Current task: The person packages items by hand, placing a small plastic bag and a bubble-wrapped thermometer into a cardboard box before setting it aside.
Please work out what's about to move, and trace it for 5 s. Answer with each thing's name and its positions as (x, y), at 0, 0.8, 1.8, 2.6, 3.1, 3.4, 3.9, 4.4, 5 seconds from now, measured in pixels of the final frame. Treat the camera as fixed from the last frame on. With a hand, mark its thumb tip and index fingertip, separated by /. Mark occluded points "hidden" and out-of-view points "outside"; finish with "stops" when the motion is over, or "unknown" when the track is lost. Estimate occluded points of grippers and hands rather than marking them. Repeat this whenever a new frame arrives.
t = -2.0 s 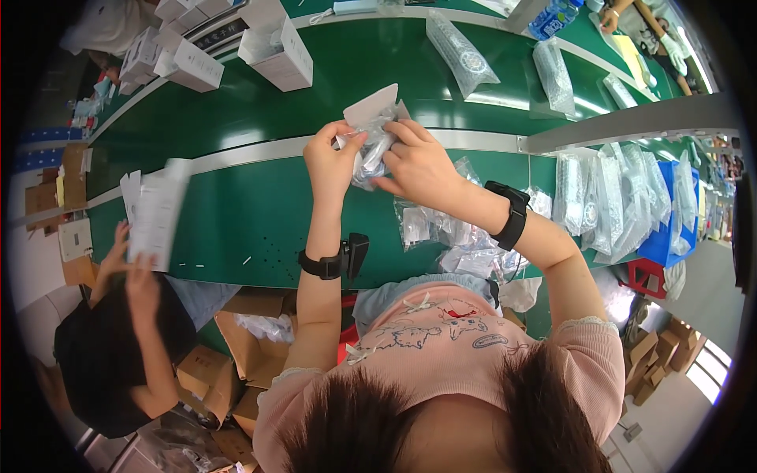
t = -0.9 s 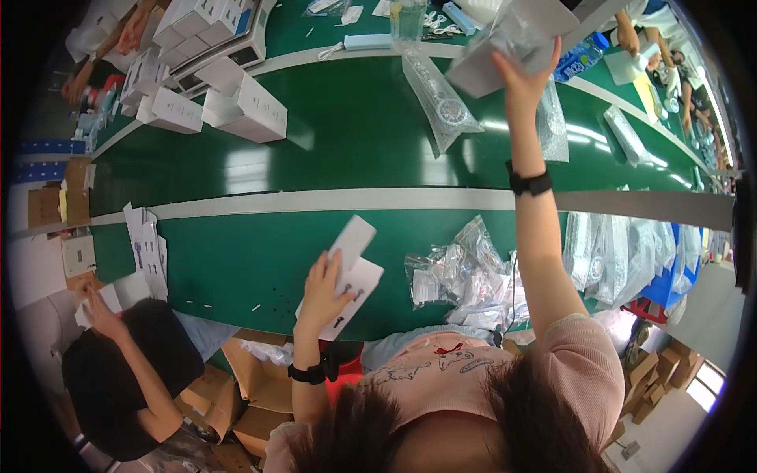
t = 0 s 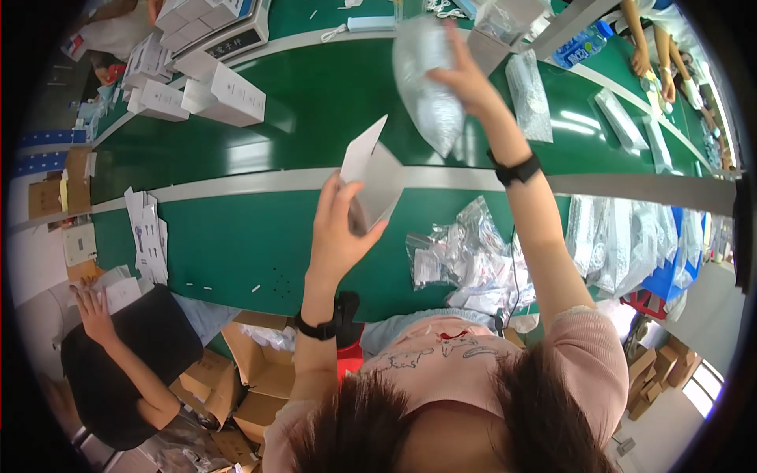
white cardboard box: (373, 183) (376, 204) (382, 205) (403, 168) (525, 48) (499, 51) stops
white cardboard box: hidden hidden (283, 253) (318, 239) (296, 221) (317, 198) (384, 187) (409, 190) (403, 187)
bubble-wrapped thermometer: (428, 85) (393, 213) hidden hidden hidden hidden hidden hidden hidden
bubble-wrapped thermometer: (528, 95) (528, 95) (528, 95) (528, 95) (528, 95) (420, 88) (499, 152) (461, 151) (409, 177)
small plastic accessory bag: hidden (470, 207) (421, 184) (410, 156) (533, 46) (526, 44) hidden hidden hidden
left hand: (383, 224)/(358, 185) (395, 226)/(350, 220) (366, 192)/(357, 190) (336, 222)/(318, 199) (316, 226)/(309, 192) (334, 215)/(319, 175) (392, 217)/(370, 175) (427, 200)/(381, 179) (422, 205)/(371, 200)
right hand: (428, 67)/(443, 25) (476, 206)/(478, 184) (457, 168)/(442, 167) (410, 190)/(433, 130) (514, 61)/(551, 47) (404, 63)/(422, 30) (512, 139)/(532, 93) (492, 133)/(520, 117) (463, 207)/(477, 181)

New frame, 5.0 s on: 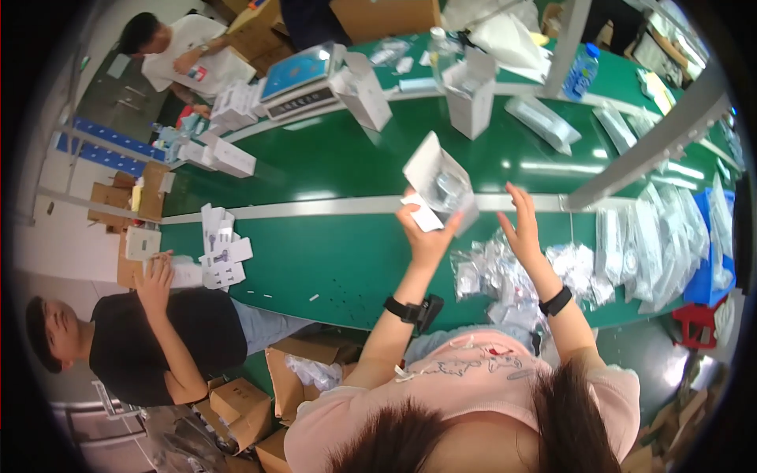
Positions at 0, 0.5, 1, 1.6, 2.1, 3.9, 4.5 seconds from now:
white cardboard box: (440, 187) (454, 192) (452, 193) (452, 165) (531, 78) hidden (460, 121)
white cardboard box: hidden (331, 230) (331, 230) (338, 232) (375, 248) (409, 221) (405, 220)
bubble-wrapped thermometer: (447, 189) (461, 198) hidden hidden hidden hidden hidden
bubble-wrapped thermometer: (543, 123) (543, 123) (543, 123) (543, 123) (543, 123) (431, 168) (405, 188)
small plastic accessory bag: hidden (498, 252) (450, 201) (457, 177) (534, 75) hidden hidden
left hand: (460, 214)/(419, 206) (453, 214)/(442, 195) (440, 198)/(432, 193) (361, 246)/(337, 210) (365, 257)/(344, 228) (432, 219)/(387, 205) (436, 218)/(393, 215)
right hand: (494, 218)/(502, 194) (500, 260)/(503, 248) (468, 214)/(460, 204) (468, 208)/(474, 155) (526, 90)/(550, 75) (451, 141)/(476, 125) (399, 173)/(417, 150)

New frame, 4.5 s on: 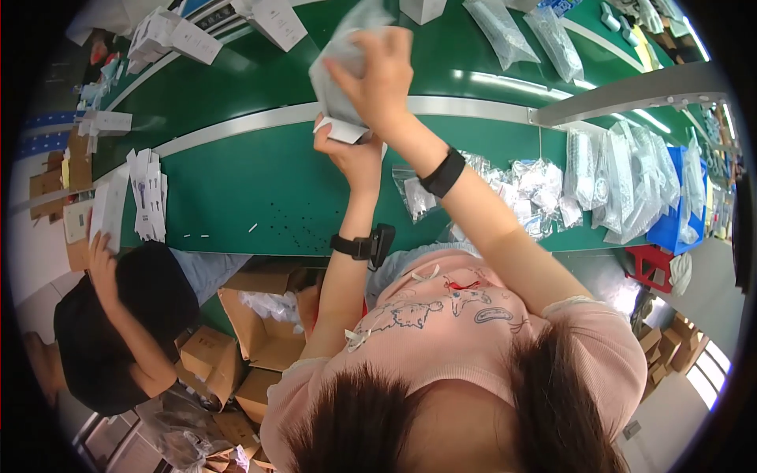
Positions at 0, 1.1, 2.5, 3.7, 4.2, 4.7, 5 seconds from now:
white cardboard box: (349, 124) (350, 116) (388, 26) (272, 29) stops
white cardboard box: hidden (276, 135) (307, 157) (415, 112) (397, 132) (371, 130) (382, 128)
bubble-wrapped thermometer: (500, 32) (500, 32) (500, 32) (510, 115) (439, 58) (387, 121) (390, 125)
bubble-wrapped thermometer: (554, 44) (554, 44) (554, 44) (554, 44) (554, 44) (439, 25) (500, 120)
small plastic accessory bag: hidden (349, 124) outside outside outside hidden hidden
left hand: (384, 124)/(332, 123) (334, 129)/(326, 131) (307, 155)/(287, 130) (417, 149)/(396, 105) (425, 141)/(377, 123) (395, 156)/(348, 146) (398, 157)/(351, 142)
right hand: (340, 70)/(364, 41) (369, 132)/(363, 123) (393, 29)/outside (516, 106)/(506, 80) (420, 108)/(431, 73) (448, 55)/(444, 35) (500, 156)/(493, 127)

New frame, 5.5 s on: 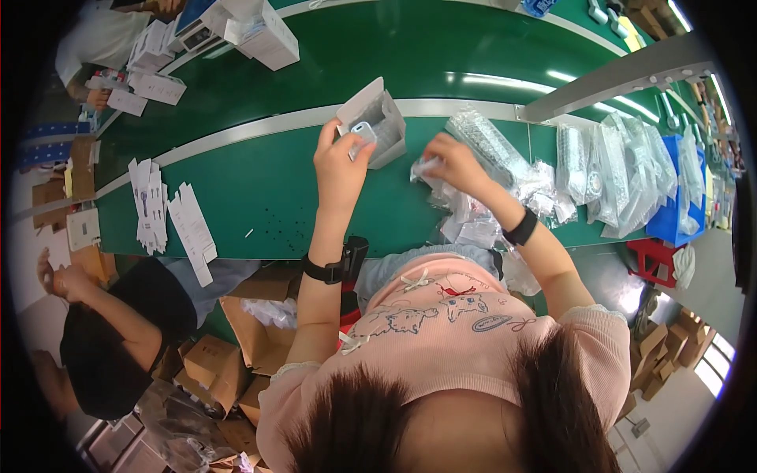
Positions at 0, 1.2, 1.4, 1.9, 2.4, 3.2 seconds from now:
white cardboard box: (374, 124) (381, 122) (384, 117) (382, 128) (364, 77) (359, 18)
small plastic accessory bag: (426, 169) (373, 138) (377, 133) (382, 134) (355, 81) hidden
left hand: (373, 148)/(358, 138) (373, 127)/(362, 130) (375, 122)/(365, 124) (370, 133)/(359, 133) (335, 71)/(325, 75) (476, 151)/(505, 145)
right hand: (432, 173)/(428, 155) (405, 134)/(405, 127) (406, 131)/(405, 128) (401, 157)/(400, 149) (497, 202)/(498, 186) (530, 177)/(545, 151)

